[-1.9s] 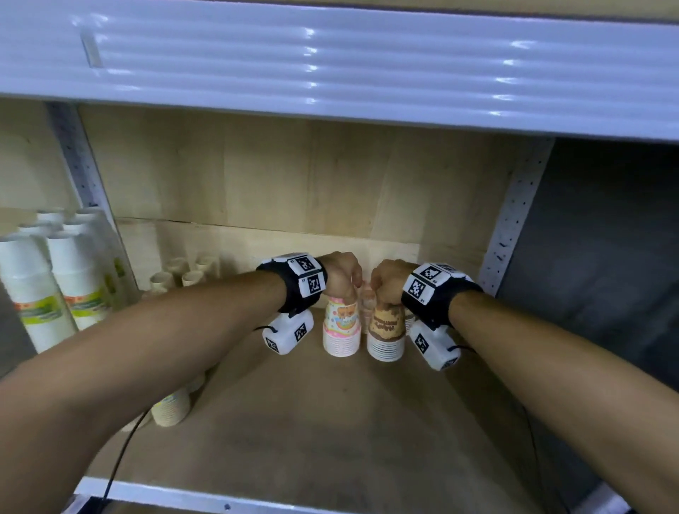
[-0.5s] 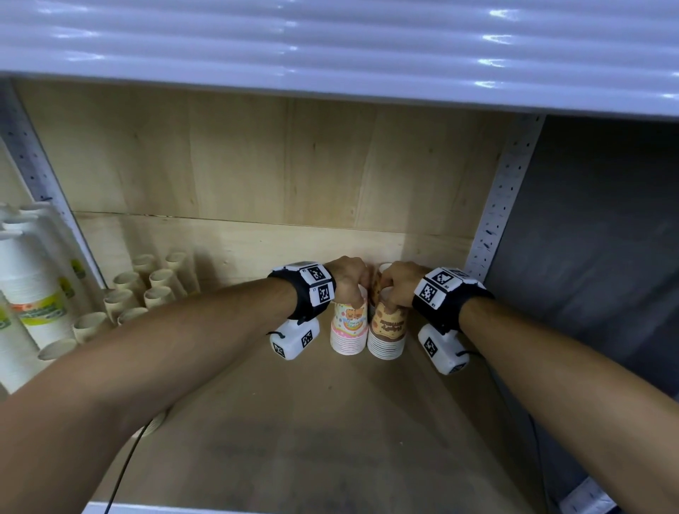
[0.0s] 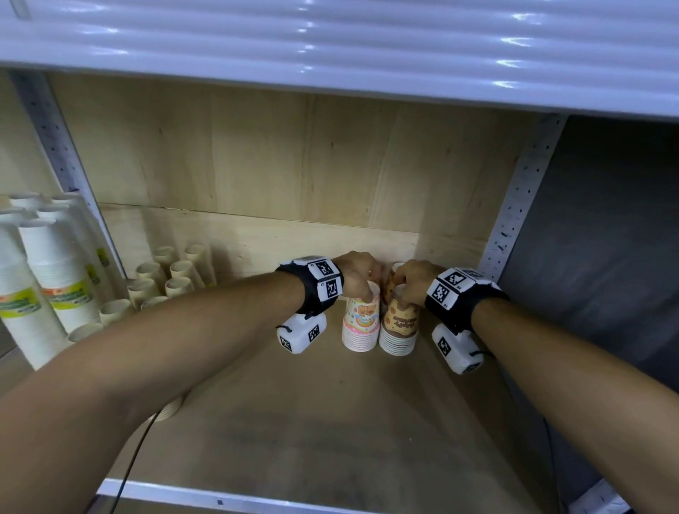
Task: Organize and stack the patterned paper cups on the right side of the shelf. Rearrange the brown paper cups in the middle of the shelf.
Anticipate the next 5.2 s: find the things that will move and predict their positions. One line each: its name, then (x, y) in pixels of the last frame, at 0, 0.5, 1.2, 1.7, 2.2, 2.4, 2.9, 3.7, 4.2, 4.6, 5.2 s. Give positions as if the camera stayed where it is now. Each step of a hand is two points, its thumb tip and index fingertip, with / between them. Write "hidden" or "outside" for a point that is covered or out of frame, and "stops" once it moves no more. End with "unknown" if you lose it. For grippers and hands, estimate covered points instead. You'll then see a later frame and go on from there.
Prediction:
pink patterned cup stack: (361, 322) (335, 325) stops
brown patterned cup stack: (399, 325) (371, 328) stops
brown paper cup stack 1: hidden (103, 387) (103, 387) (94, 392) (107, 403) (140, 388) (240, 314) (266, 273) (265, 274) (262, 271) hidden
brown paper cup stack 2: (146, 387) (146, 387) (146, 387) (133, 390) (151, 397) (191, 383) (275, 320) (289, 276) (287, 276) (284, 275) hidden
left hand: (372, 297)/(376, 280) (288, 275)/(294, 253) (91, 327)/(109, 310) (91, 355)/(109, 331) (106, 352)/(127, 337) (144, 337)/(164, 324) (240, 275)/(254, 268) (268, 247)/(273, 239) (270, 242)/(277, 238) (260, 237)/(267, 224) (161, 244)/(172, 239)
right hand: (401, 305)/(398, 294) (314, 282)/(313, 257) (120, 336)/(133, 317) (118, 354)/(128, 337) (145, 351)/(145, 334) (186, 341)/(184, 326) (276, 288)/(275, 273) (297, 255)/(297, 248) (291, 247)/(289, 248) (273, 237)/(278, 224) (173, 255)/(181, 251)

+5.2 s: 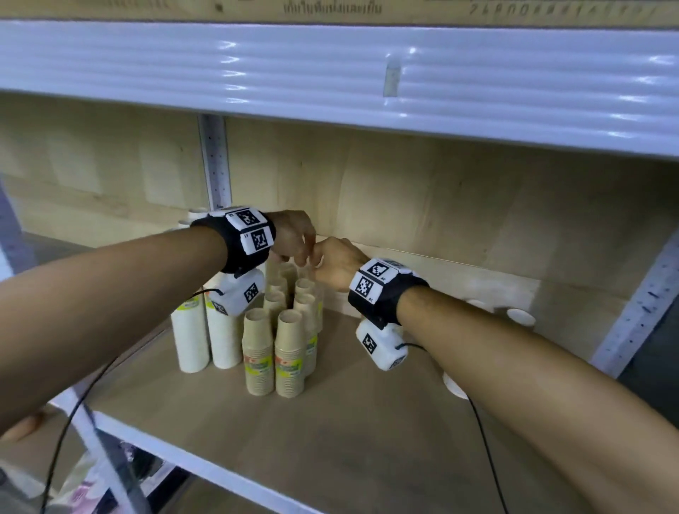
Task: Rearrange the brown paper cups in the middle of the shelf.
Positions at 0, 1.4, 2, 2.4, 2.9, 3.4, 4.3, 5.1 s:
brown paper cup stack 3: (258, 353) (254, 366) (310, 356) (348, 329) (367, 317) stops
brown paper cup stack 4: (290, 355) (286, 368) (344, 359) (395, 331) (417, 317) (417, 313) (414, 321) hidden
brown paper cup stack 5: (274, 307) (274, 307) (274, 307) (274, 307) (274, 307) (274, 307) (274, 307) (269, 337)
left hand: (300, 263)/(308, 259) (257, 336)/(273, 319) (314, 325)/(327, 311) (354, 303)/(362, 291) (375, 293)/(382, 281) (378, 293)/(384, 283) (347, 267)/(352, 252) (282, 297)/(282, 288)
right hand: (310, 274)/(314, 271) (276, 342)/(282, 331) (339, 327)/(343, 314) (396, 303)/(402, 295) (422, 294)/(424, 287) (422, 288)/(427, 282) (386, 261)/(386, 251) (290, 307)/(301, 297)

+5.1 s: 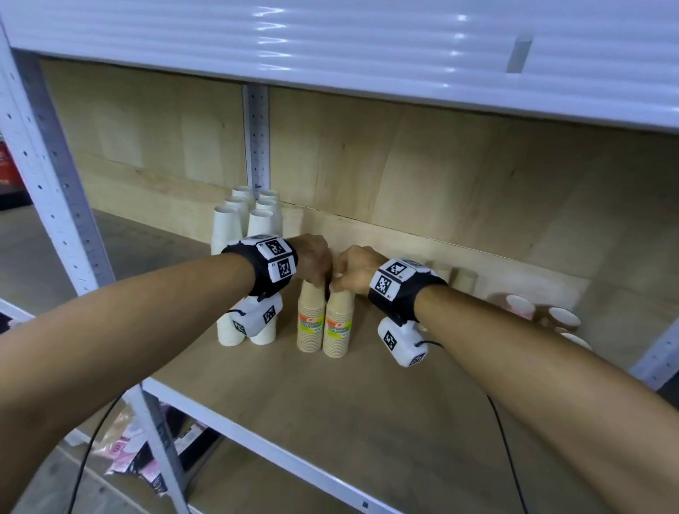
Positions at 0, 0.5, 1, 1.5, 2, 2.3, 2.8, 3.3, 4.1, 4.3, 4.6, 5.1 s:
brown paper cup stack 5: (310, 318) (310, 320) (344, 319) (406, 320) (430, 315) (430, 315) (431, 315) (429, 315) (429, 315) hidden hidden hidden
brown paper cup stack 6: (338, 322) (338, 325) (371, 330) (436, 333) (457, 326) (456, 325) (458, 325) (457, 323) (452, 336) stops
brown paper cup stack 7: hidden hidden (323, 311) (323, 311) (323, 311) (323, 311) (323, 311) (323, 311) (323, 311) (323, 311) (315, 296) (313, 299)
brown paper cup stack 8: hidden hidden hidden (351, 310) (351, 310) (351, 310) (351, 310) (351, 310) (351, 310) (351, 310) (340, 300) (337, 303)
left hand: (322, 280)/(321, 270) (318, 289)/(322, 280) (353, 286)/(358, 276) (417, 287)/(425, 279) (444, 285)/(450, 281) (443, 285)/(448, 281) (447, 285)/(449, 282) (444, 287)/(446, 284) (387, 249)/(391, 234) (352, 247)/(354, 234) (328, 258)/(324, 252) (319, 267)/(324, 263)
right hand: (331, 290)/(341, 281) (337, 298)/(344, 291) (370, 301)/(376, 292) (438, 302)/(444, 293) (456, 301)/(458, 295) (455, 301)/(456, 294) (459, 299)/(460, 292) (454, 299)/(456, 292) (403, 263)/(413, 253) (370, 262)/(374, 251) (335, 272)/(343, 261) (332, 281)/(338, 270)

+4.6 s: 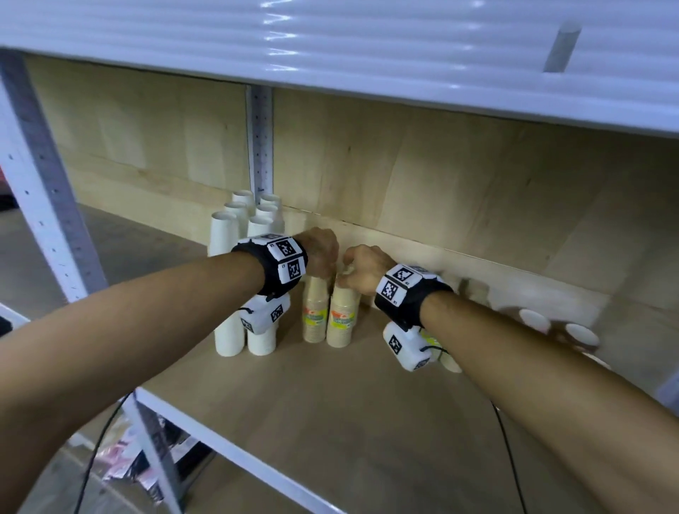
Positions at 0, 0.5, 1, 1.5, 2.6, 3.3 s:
brown paper cup stack 7: (315, 309) (313, 312) (325, 318) (381, 335) (406, 341) (405, 344)
brown paper cup stack 8: (342, 315) (339, 317) (353, 326) (410, 351) (434, 352) (428, 356)
left hand: (330, 267)/(327, 260) (320, 277)/(326, 271) (334, 281)/(343, 271) (392, 297)/(405, 285) (419, 308)/(429, 296) (360, 253)/(364, 226)
right hand: (337, 282)/(346, 270) (334, 291)/(341, 279) (351, 297)/(359, 285) (409, 316)/(420, 309) (432, 320)/(436, 313) (383, 266)/(394, 248)

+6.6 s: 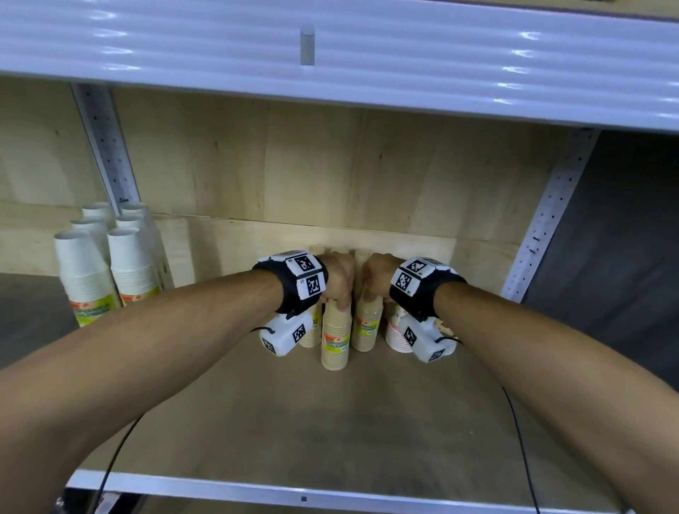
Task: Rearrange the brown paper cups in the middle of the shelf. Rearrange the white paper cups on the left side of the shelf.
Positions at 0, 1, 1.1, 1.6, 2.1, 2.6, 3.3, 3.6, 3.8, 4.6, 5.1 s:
white paper cup stack 1: (85, 282) (85, 282) (85, 282) (85, 282) (85, 282) (39, 329) (92, 314) (151, 285) (181, 266) (220, 243) (226, 245)
white paper cup stack 2: (134, 269) (134, 269) (134, 269) (134, 269) (134, 269) (68, 323) (125, 307) (185, 282) (212, 264) (246, 245) (247, 245)
left hand: (346, 307)/(343, 295) (349, 306)/(347, 296) (352, 301)/(347, 289) (286, 232)/(279, 219) (122, 211)/(113, 206) (89, 248)/(86, 232) (128, 232)/(126, 222) (184, 217)/(183, 204) (206, 210)/(209, 200) (240, 201)/(245, 191) (244, 201)/(250, 187)
right hand: (365, 296)/(365, 280) (359, 294)/(365, 285) (361, 283)/(371, 279) (296, 236)/(309, 228) (152, 222)/(169, 205) (88, 251)/(112, 235) (143, 243)/(157, 225) (197, 231)/(212, 216) (227, 222)/(241, 208) (255, 214)/(268, 199) (257, 208)/(269, 196)

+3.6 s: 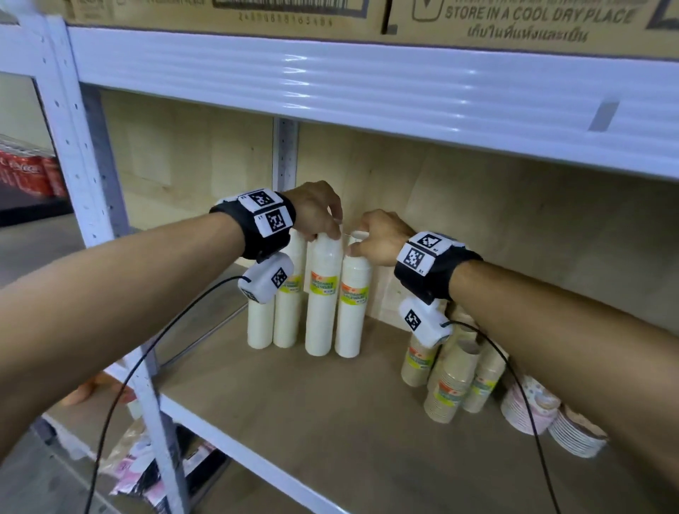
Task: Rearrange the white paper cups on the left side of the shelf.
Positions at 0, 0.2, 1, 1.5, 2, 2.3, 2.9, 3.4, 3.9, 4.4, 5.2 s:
white paper cup stack 1: (323, 294) (342, 283) (366, 268) (367, 268) (363, 268) (363, 268) (363, 268) (363, 268) (363, 268) hidden hidden
white paper cup stack 2: (353, 299) (373, 290) (389, 275) (387, 273) (376, 292) (376, 292) (376, 292) (376, 292) (376, 292) hidden hidden
white paper cup stack 3: (260, 313) (260, 313) (260, 313) (260, 313) (260, 313) (260, 313) (261, 288) (264, 290) (308, 290) (355, 282) (366, 287)
white paper cup stack 4: (287, 302) (287, 302) (287, 302) (287, 302) (287, 302) (287, 302) (287, 288) (289, 290) (333, 292) (384, 291) (389, 292)
left hand: (340, 234)/(339, 222) (357, 231)/(359, 221) (382, 227)/(387, 218) (384, 227)/(391, 215) (368, 188)/(368, 179) (322, 186)/(320, 179) (279, 233)/(280, 219) (276, 236)/(281, 226) (319, 237)/(325, 226) (367, 236)/(375, 225) (380, 242)/(391, 232)
right hand: (347, 249)/(360, 237) (372, 245)/(385, 234) (392, 240)/(405, 228) (394, 235)/(407, 226) (370, 205)/(380, 194) (317, 206)/(328, 202) (277, 235)/(288, 231) (287, 236)/(295, 228) (332, 239)/(341, 229) (388, 241)/(397, 230) (393, 245)/(401, 232)

